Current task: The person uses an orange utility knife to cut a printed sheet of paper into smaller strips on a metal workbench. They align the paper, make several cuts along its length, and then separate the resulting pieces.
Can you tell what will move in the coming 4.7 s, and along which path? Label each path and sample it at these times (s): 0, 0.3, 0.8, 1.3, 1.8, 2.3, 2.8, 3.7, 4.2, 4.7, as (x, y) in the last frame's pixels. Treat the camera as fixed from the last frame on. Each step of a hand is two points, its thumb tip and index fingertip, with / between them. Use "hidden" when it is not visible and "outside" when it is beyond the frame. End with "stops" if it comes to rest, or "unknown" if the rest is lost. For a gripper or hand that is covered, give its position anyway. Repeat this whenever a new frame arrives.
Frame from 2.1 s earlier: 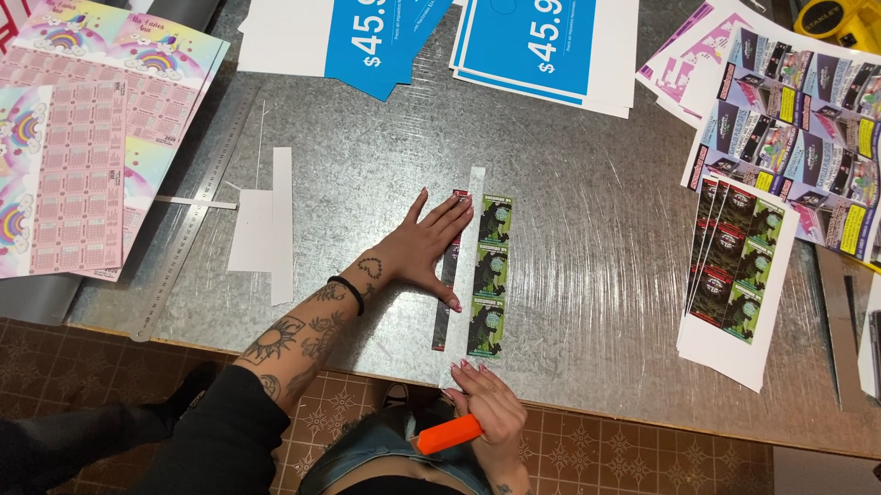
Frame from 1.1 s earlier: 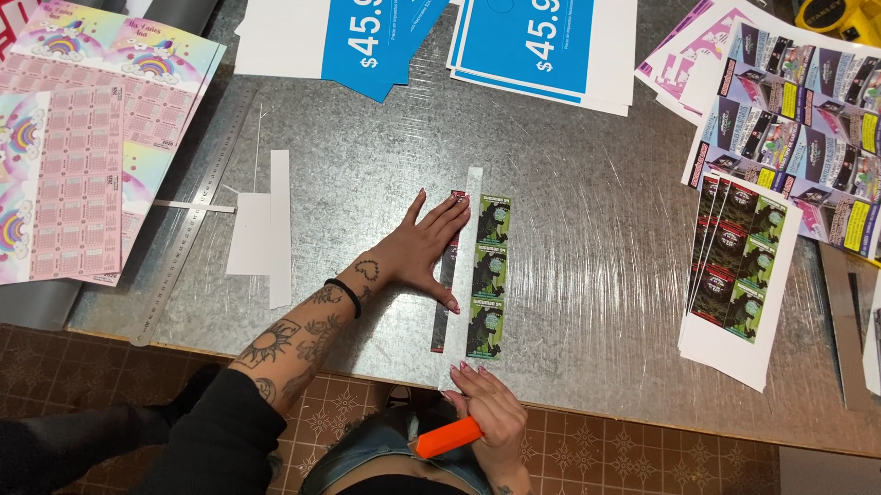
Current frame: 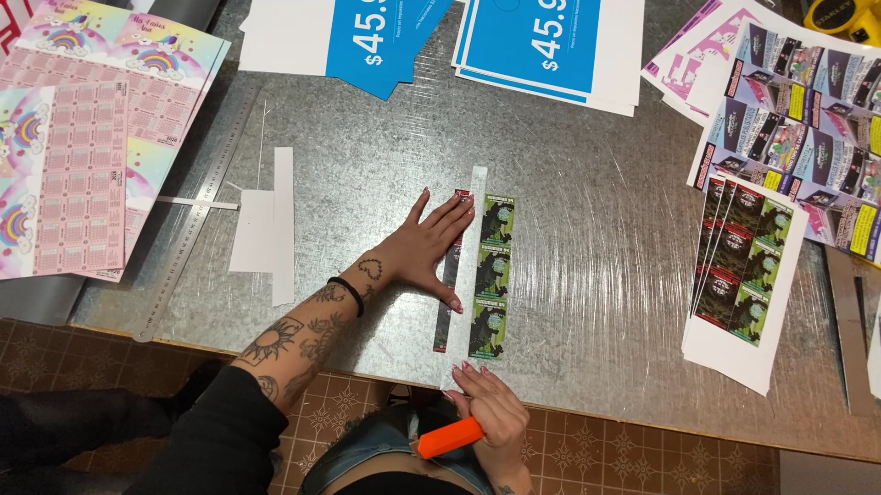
orange utility knife: (450, 437) (450, 437) (451, 438) (448, 437) (448, 440) (449, 440) (450, 439) (450, 437) (517, 284) (513, 235)
right hand: (445, 394)/(458, 407) (446, 394)/(459, 407) (446, 392)/(460, 410) (448, 395)/(459, 410) (448, 396)/(458, 409) (447, 396)/(459, 410) (449, 397)/(460, 411) (449, 395)/(462, 412) (516, 308)/(518, 311) (508, 248)/(495, 254)

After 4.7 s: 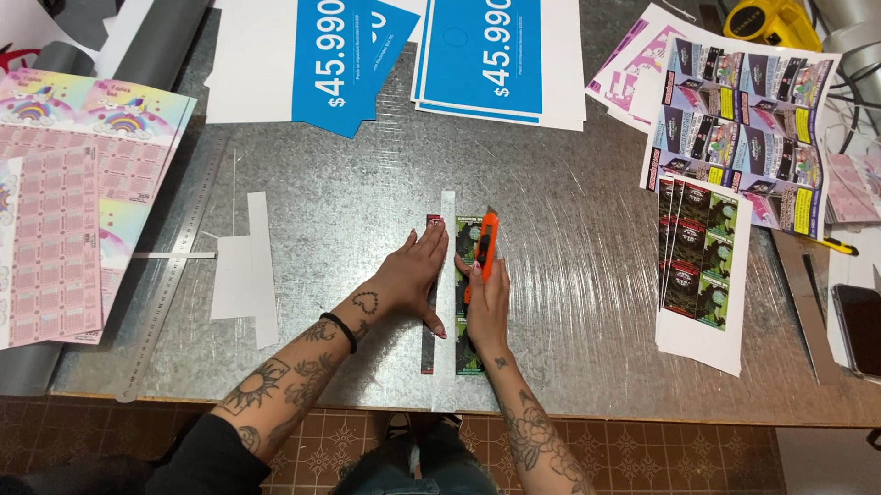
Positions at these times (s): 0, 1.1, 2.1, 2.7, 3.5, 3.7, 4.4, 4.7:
orange utility knife: (483, 253) (484, 251) (469, 239) (464, 238) (461, 347) (464, 382) (493, 298) (463, 240)
right hand: (480, 266)/(469, 273) (476, 263)/(467, 272) (468, 255)/(471, 234) (462, 256)/(466, 235) (466, 376)/(470, 336) (467, 417)/(476, 375) (493, 321)/(502, 289) (465, 262)/(469, 235)

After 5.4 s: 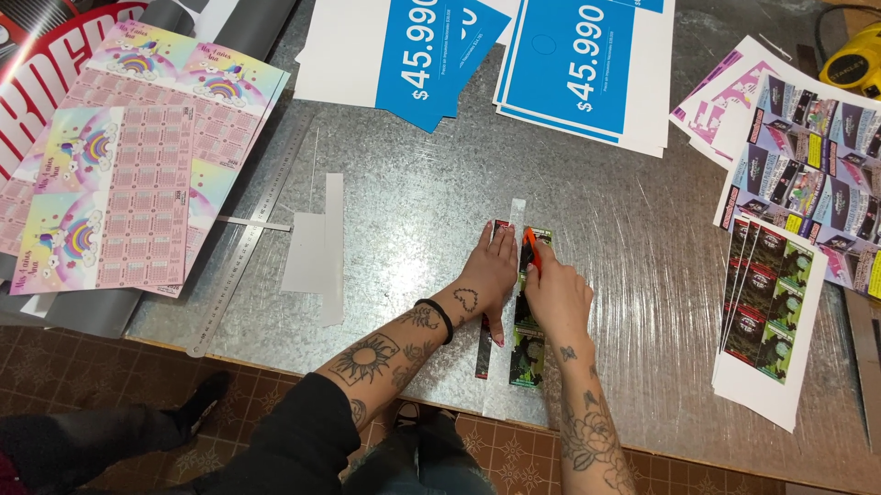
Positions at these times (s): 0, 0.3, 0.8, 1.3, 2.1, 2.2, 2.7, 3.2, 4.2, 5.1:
orange utility knife: (533, 250) (530, 278) (520, 376) (559, 424) (533, 245) (533, 245) (529, 284) (518, 408) (535, 246) (523, 353)
left hand: (489, 332)/(515, 244) (494, 343)/(516, 246) (495, 349)/(517, 244) stops
right hand: (532, 269)/(537, 247) (529, 305)/(534, 279) (519, 409)/(532, 366) (558, 452)/(573, 399) (530, 266)/(533, 244) (533, 265)/(536, 242) (528, 314)/(531, 288) (517, 447)/(530, 401) (534, 270)/(541, 243) (527, 381)/(530, 338)

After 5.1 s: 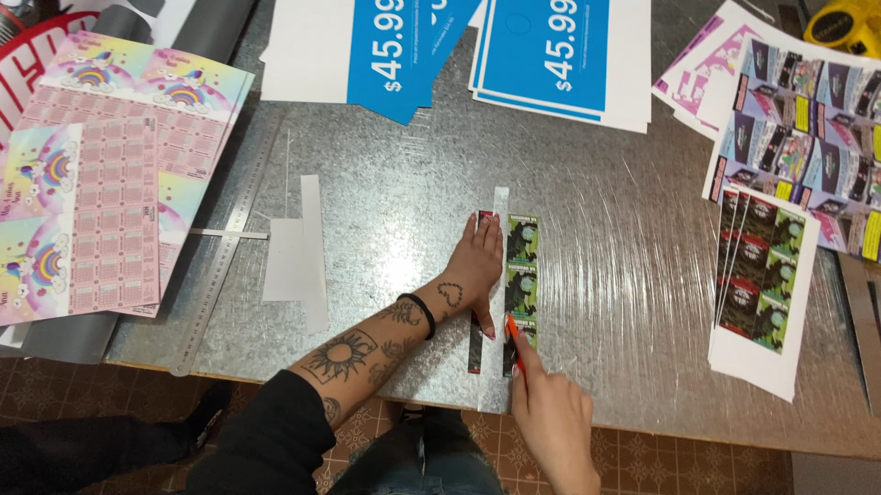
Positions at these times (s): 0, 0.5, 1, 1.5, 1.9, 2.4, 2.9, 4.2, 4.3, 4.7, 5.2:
orange utility knife: (515, 344) (538, 438) (564, 435) (563, 419) (661, 423) (663, 405) (687, 335) (631, 350) (644, 355) (638, 353) (631, 358)
short metal straightedge: (496, 297) (497, 297) (425, 313) (425, 313) (425, 313) (425, 313) (425, 313) (425, 313) (425, 313) (420, 314) (530, 321)
green printed strip: (520, 293) (520, 293) (520, 293) (523, 277) (597, 330) (604, 365) (638, 323) (655, 312) stops
black and red printed strip: (475, 340) (475, 340) (475, 340) (475, 340) (475, 340) (475, 340) (499, 297) (527, 320) (528, 319) (521, 316) (519, 314)
left hand: (487, 344)/(502, 235) (493, 340)/(512, 233) (478, 401)/(498, 292) (517, 353)/(523, 306) (556, 410)/(579, 356) (562, 481)/(586, 409) (529, 434)/(527, 339) (436, 363)/(437, 345) (403, 419)/(381, 441) (411, 405)/(432, 426) (524, 412)/(543, 443)
right hand: (521, 371)/(521, 328) (542, 458)/(544, 414) (574, 455)/(570, 418) (575, 437)/(566, 399) (646, 424)/(638, 425) (599, 400)/(625, 416) (644, 351)/(659, 341) (607, 356)/(609, 334) (620, 360)/(620, 337) (614, 351)/(603, 324) (614, 349)/(599, 317)

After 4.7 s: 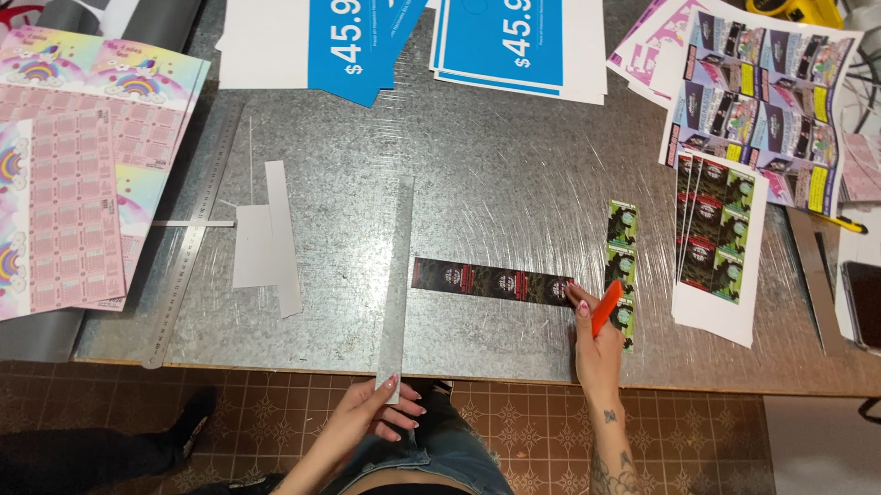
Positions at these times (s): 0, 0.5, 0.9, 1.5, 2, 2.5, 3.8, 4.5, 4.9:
orange utility knife: (606, 309) (599, 315) (593, 313) (627, 349) (536, 416) (531, 413) stops
short metal straightedge: (396, 290) (503, 288) (505, 284) (507, 268) stops
left hand: (393, 378)/(415, 398) (502, 375)/(522, 403) (500, 369)/(519, 390) (499, 337)/(480, 311) (501, 318)/(507, 235) (506, 310)/(511, 245) stops
right hand: (582, 308)/(573, 286) (582, 306)/(568, 279) (580, 311)/(565, 280) (601, 340)/(564, 339) (513, 411)/(492, 368) (512, 405)/(494, 366) stops

